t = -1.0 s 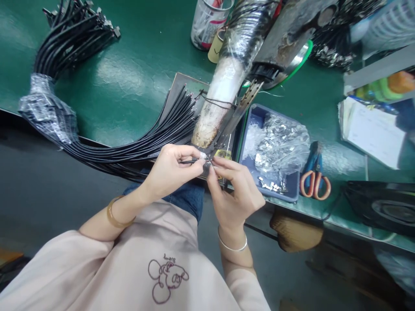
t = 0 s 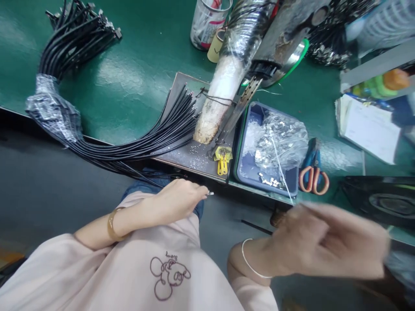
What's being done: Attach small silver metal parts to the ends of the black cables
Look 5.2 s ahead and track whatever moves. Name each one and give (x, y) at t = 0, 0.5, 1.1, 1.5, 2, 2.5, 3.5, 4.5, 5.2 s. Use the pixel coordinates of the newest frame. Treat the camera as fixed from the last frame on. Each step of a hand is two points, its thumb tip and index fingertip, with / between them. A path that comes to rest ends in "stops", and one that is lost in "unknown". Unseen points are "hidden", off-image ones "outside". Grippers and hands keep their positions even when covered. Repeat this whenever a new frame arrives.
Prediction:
black cable: (200, 195) (191, 184) (190, 175) (195, 184) (192, 180) (193, 181) (187, 170) (190, 160) (191, 192)
thin solder wire: (247, 137) (262, 131) hidden hidden hidden hidden (233, 153) hidden hidden
small silver metal terminal: hidden (253, 168) (220, 174) (215, 181) (215, 175) (212, 178) (210, 168) (212, 158) hidden
left hand: (199, 193)/(202, 198) (217, 194)/(202, 200) (204, 174)/(201, 183) (206, 178)/(202, 189) (203, 178)/(197, 188) (207, 180)/(202, 189) (209, 172)/(202, 175) (209, 160)/(207, 166) (202, 196)/(195, 200)

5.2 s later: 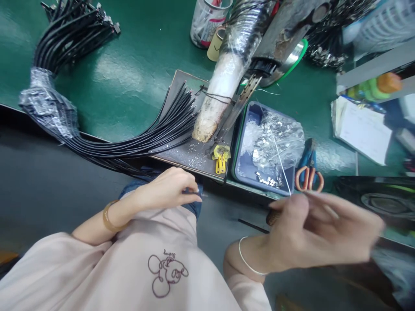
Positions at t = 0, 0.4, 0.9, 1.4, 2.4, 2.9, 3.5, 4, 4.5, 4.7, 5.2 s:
black cable: hidden (184, 139) (200, 203) (186, 164) (196, 177) (187, 171) (187, 171) (186, 163) (188, 157) stops
thin solder wire: hidden (266, 119) (274, 124) (230, 144) (225, 147) (223, 149) (225, 148) (223, 146) (224, 144) stops
small silver metal terminal: hidden (257, 171) (274, 174) (216, 168) (214, 173) (209, 173) (211, 173) (208, 163) (209, 155) stops
left hand: (200, 195)/(193, 198) (184, 141)/(186, 147) (202, 201)/(202, 205) (203, 170)/(200, 166) (208, 174)/(208, 182) (207, 177)/(202, 180) (206, 174)/(200, 179) (206, 165)/(201, 173) (207, 157)/(206, 162) stops

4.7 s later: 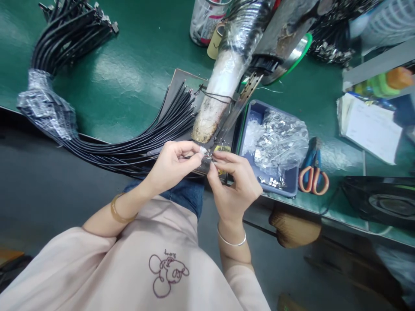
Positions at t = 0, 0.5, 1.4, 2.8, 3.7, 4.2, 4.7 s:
black cable: (187, 156) (186, 156) (187, 163) (153, 174) (180, 166) (187, 162) (186, 159)
yellow plastic clip: (222, 152) (222, 152) (222, 152) (217, 163) (218, 157) (221, 156) (221, 156)
small silver metal terminal: (209, 155) (209, 156) (208, 164) (175, 182) (204, 168) (210, 160) (210, 156)
left hand: (207, 157)/(207, 162) (205, 159)/(205, 164) (204, 166)/(201, 172) (167, 176)/(169, 178) (201, 169)/(199, 173) (206, 162)/(200, 169) (208, 159)/(203, 164)
right hand: (214, 164)/(211, 169) (213, 165)/(211, 172) (236, 176)/(235, 178) (215, 168)/(225, 184) (220, 163)/(228, 176) (217, 170)/(217, 173) (215, 167)/(216, 174)

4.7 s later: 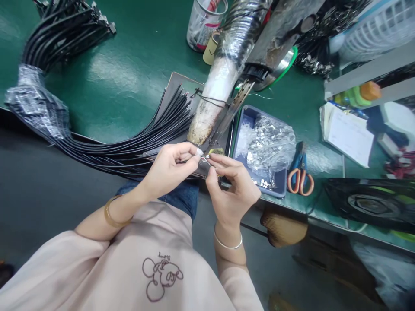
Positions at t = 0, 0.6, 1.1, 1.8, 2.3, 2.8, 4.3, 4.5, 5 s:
black cable: (182, 161) (182, 161) (181, 160) (183, 173) (187, 199) (179, 177) (183, 175) stops
thin solder wire: hidden hidden hidden (219, 149) (258, 144) (250, 125) hidden hidden hidden
small silver metal terminal: (205, 157) (204, 157) (202, 158) (208, 172) (210, 204) (206, 186) hidden hidden hidden
small silver metal terminal: hidden hidden hidden hidden hidden (236, 159) (209, 173) stops
left hand: (203, 160)/(199, 165) (201, 161)/(199, 163) (200, 161)/(196, 166) (202, 173)/(195, 182) (202, 205)/(203, 209) (201, 191)/(194, 188) (196, 175)/(193, 182) stops
right hand: (210, 169)/(211, 175) (210, 166)/(210, 173) (208, 170)/(207, 178) (213, 170)/(216, 177) (280, 174)/(268, 177) (235, 158)/(239, 164) (213, 175)/(208, 178) stops

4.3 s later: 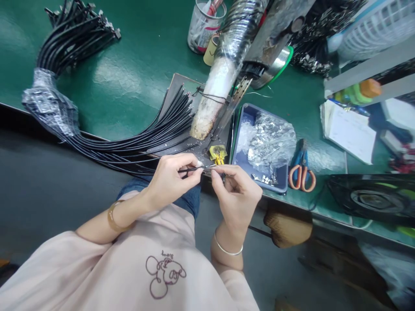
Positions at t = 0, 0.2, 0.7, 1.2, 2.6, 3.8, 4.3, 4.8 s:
black cable: (186, 170) (186, 170) (187, 169) (188, 169) (183, 161) (184, 158) hidden hidden
black cable: hidden hidden hidden hidden hidden hidden (179, 158) (188, 174)
thin solder wire: hidden hidden hidden hidden hidden hidden (272, 149) (257, 119)
small silver metal terminal: (211, 168) (210, 167) (210, 167) (210, 167) (206, 157) (206, 154) hidden hidden
left hand: (198, 170)/(196, 177) (197, 170)/(196, 177) (196, 168)/(196, 178) (196, 168)/(197, 178) (201, 160)/(203, 163) (202, 157)/(200, 162) (195, 158)/(192, 159) (198, 186)/(196, 187)
right hand: (215, 170)/(210, 173) (215, 170)/(210, 173) (214, 171)/(210, 175) (214, 171)/(211, 175) (208, 167)/(208, 170) (208, 163)/(209, 168) (306, 189)/(299, 193) (244, 166)/(260, 173)

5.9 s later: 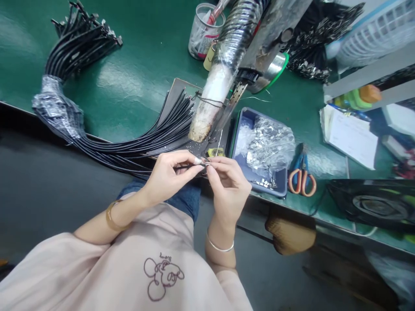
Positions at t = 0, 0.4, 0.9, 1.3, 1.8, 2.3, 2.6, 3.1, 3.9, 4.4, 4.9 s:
black cable: (184, 166) (186, 173) (182, 160) (183, 161) (184, 160) (186, 157) (187, 155) (186, 156) (186, 159) (183, 167) (184, 160)
left hand: (203, 167)/(200, 171) (202, 169)/(200, 177) (206, 164)/(199, 167) (201, 165)/(202, 166) (201, 162)/(199, 168) (200, 160)/(202, 163) (202, 156)/(202, 160) (201, 158)/(201, 161) (202, 161)/(201, 167) (199, 168)/(198, 173) (199, 158)/(197, 163)
right hand: (207, 166)/(205, 167) (208, 169)/(206, 174) (213, 172)/(215, 173) (209, 168)/(210, 169) (207, 168)/(207, 171) (207, 164)/(205, 170) (208, 162)/(206, 166) (206, 162)/(205, 168) (207, 163)/(207, 165) (207, 165)/(207, 170) (206, 162)/(205, 166)

